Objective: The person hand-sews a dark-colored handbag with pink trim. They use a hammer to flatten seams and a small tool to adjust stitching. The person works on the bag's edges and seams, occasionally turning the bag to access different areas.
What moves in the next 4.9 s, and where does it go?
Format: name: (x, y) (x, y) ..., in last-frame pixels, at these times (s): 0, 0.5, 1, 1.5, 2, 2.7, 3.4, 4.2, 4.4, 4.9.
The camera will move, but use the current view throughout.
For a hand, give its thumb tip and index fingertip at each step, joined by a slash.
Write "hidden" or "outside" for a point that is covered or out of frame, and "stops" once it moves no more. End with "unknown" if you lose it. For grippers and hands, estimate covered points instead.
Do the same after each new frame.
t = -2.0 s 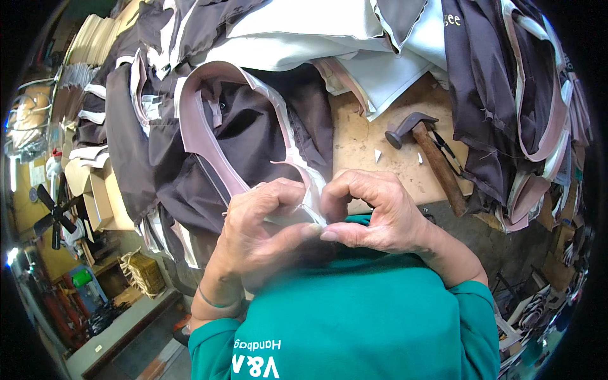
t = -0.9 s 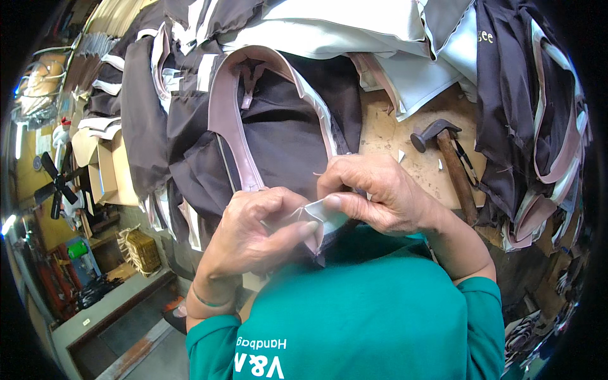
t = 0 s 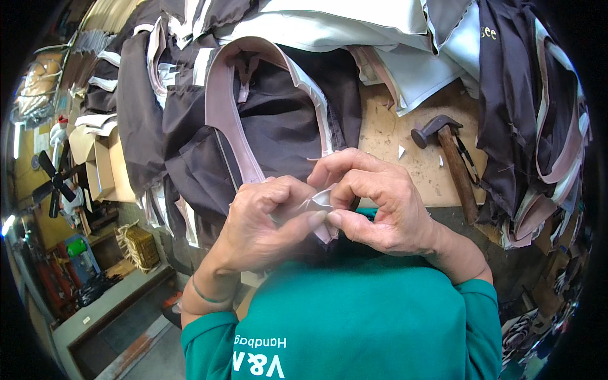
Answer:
dark handbag lining with pink trim: (275, 142) (275, 141) (275, 140) (277, 141) (279, 144) (279, 145) (283, 148) stops
left hand: (324, 216)/(319, 207) (321, 215)/(315, 211) (316, 193)/(311, 217) (331, 221)/(317, 228) (333, 235)/(324, 228) (327, 235)/(314, 221) (325, 218)/(319, 206) (325, 225)/(324, 229) (327, 224)/(327, 227) (323, 235)/(318, 237)
right hand: (339, 219)/(348, 213) (340, 208)/(344, 202) (338, 202)/(335, 191) (342, 202)/(341, 195) (342, 202)/(343, 195) (348, 213)/(345, 200) (349, 221)/(341, 200) (353, 237)/(336, 234) (354, 236)/(337, 236) (351, 233)/(345, 221)

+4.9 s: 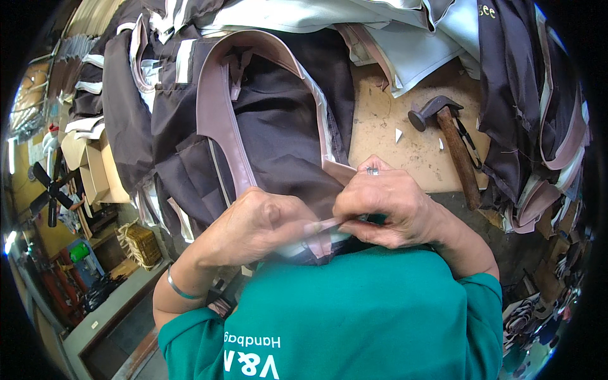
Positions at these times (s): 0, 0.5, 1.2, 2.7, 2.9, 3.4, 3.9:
left hand: (316, 229)/(312, 231) (318, 225)/(312, 234) (320, 218)/(315, 234) (310, 215)/(310, 229) (319, 218)/(316, 229) (314, 221)/(312, 230) (307, 228)/(321, 219)
right hand: (346, 226)/(340, 214) (354, 210)/(347, 209) (355, 210)/(346, 201) (394, 207)/(395, 199) (347, 219)/(342, 197) (356, 215)/(343, 215) (355, 203)/(347, 194)

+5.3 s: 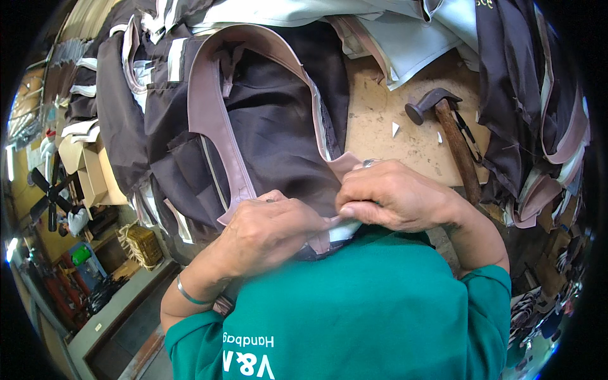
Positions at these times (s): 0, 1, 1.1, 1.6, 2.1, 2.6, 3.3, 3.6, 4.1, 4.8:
dark handbag lining with pink trim: (264, 141) (261, 141) (261, 140) (263, 150) (147, 102) (270, 73) (263, 79) (261, 85) stops
wooden-handled hammer: (451, 134) (451, 134) (451, 134) (451, 134) (451, 134) (448, 122) (401, 104) (414, 110) (405, 132) (415, 139)
left hand: (308, 232)/(324, 225) (309, 236)/(307, 230) (307, 238)/(304, 232) (215, 103)/(207, 83) unknown
right hand: (348, 220)/(350, 210) (330, 232)/(340, 222) (333, 233)/(336, 220) (343, 260)/(342, 254) (340, 124)/(335, 114) (432, 136)/(440, 114) (397, 103)/(386, 88) (415, 114)/(396, 86) (407, 132)/(383, 102) (406, 140)/(385, 106)

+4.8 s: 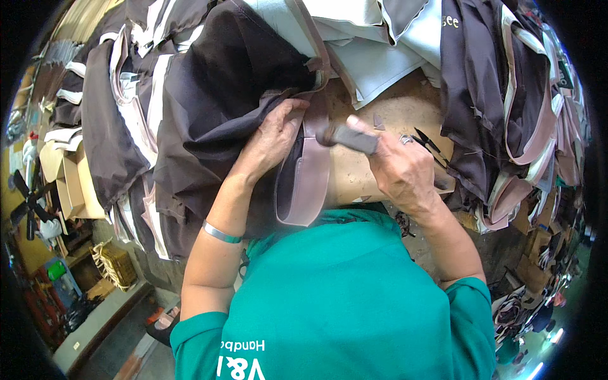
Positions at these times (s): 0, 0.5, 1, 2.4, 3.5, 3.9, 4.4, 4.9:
dark handbag lining with pink trim: (239, 106) (233, 107) (192, 128) (489, 44) (475, 22) stops
dark handbag lining with pink trim: (111, 131) (111, 131) (111, 131) (111, 131) (86, 164) (72, 143) (96, 157) (180, 128)
wooden-handled hammer: (378, 152) (364, 133) (388, 144) stops
left hand: (295, 123)/(304, 106) (277, 121)/(286, 98) (93, 212)/(77, 187) (210, 123)/(202, 88) (179, 181)/(170, 168) (146, 219)/(150, 183) (177, 111)/(179, 106) (210, 105)/(208, 111)
right hand: (371, 154)/(350, 123) (371, 149)/(364, 117) (272, 70)/(272, 29) (532, 84)/(535, 71) (172, 87)/(156, 103) (127, 92)/(139, 31) (175, 130)/(179, 90) (248, 107)/(255, 98)

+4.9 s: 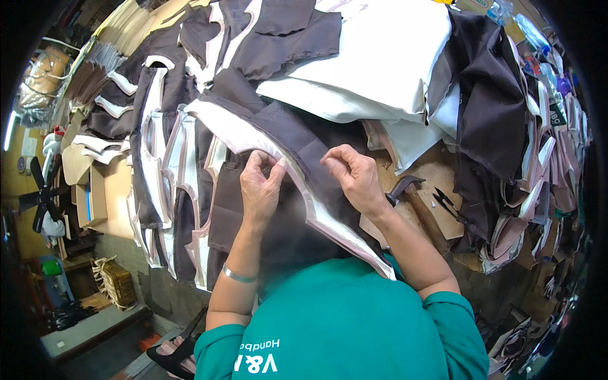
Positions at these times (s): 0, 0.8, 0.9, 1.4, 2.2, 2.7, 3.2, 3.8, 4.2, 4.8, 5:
dark handbag lining with pink trim: (290, 180) (287, 170) (274, 172) (286, 174) (322, 195) (385, 183) (402, 176) (417, 180) (416, 179) (401, 176) (404, 178)
black thread snips: (447, 203) (447, 203) (447, 203) (447, 203) (447, 203) (447, 203) (447, 203) (439, 210) (413, 214) (411, 215) (410, 218)
left hand: (282, 159)/(278, 163) (301, 176)/(293, 166) (292, 176)/(291, 164) (314, 244)/(326, 234) (315, 243)/(315, 221) (340, 226)/(345, 215) (353, 240)/(346, 227) (387, 217)/(384, 207) (394, 216)/(393, 205) (394, 219)/(391, 211) (399, 220)/(394, 212)
right hand: (319, 167)/(322, 159) (319, 188)/(310, 168) (325, 184)/(313, 157) (334, 155)/(319, 149) (344, 223)/(330, 206) (378, 212)/(376, 199) (386, 217)/(382, 212) (437, 206)/(427, 202) (418, 212)/(404, 227) stops

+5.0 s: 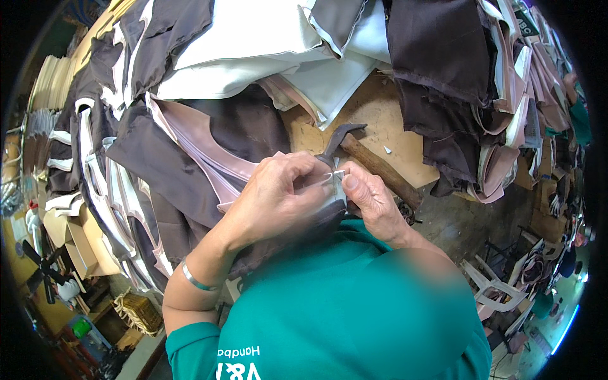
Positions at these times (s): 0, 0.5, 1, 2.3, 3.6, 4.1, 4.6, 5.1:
dark handbag lining with pink trim: (209, 176) (202, 169) (198, 182) (181, 189) (185, 189) (188, 188) (191, 185) (197, 186)
black thread snips: (343, 184) (395, 137) (395, 150) stops
left hand: (325, 191)/(321, 181) (281, 193)/(270, 187) (262, 224)/(267, 208) (253, 253)/(249, 239) (257, 235)/(257, 231) (246, 234)/(249, 239) (259, 243)/(252, 253) (270, 256)/(255, 247)
right hand: (345, 175)/(341, 196) (388, 143)/(395, 130) (287, 229)/(286, 216) (255, 240)/(237, 215) (266, 233)/(264, 230) (254, 223)/(251, 214) (260, 225)/(253, 217) (263, 229)/(259, 221)

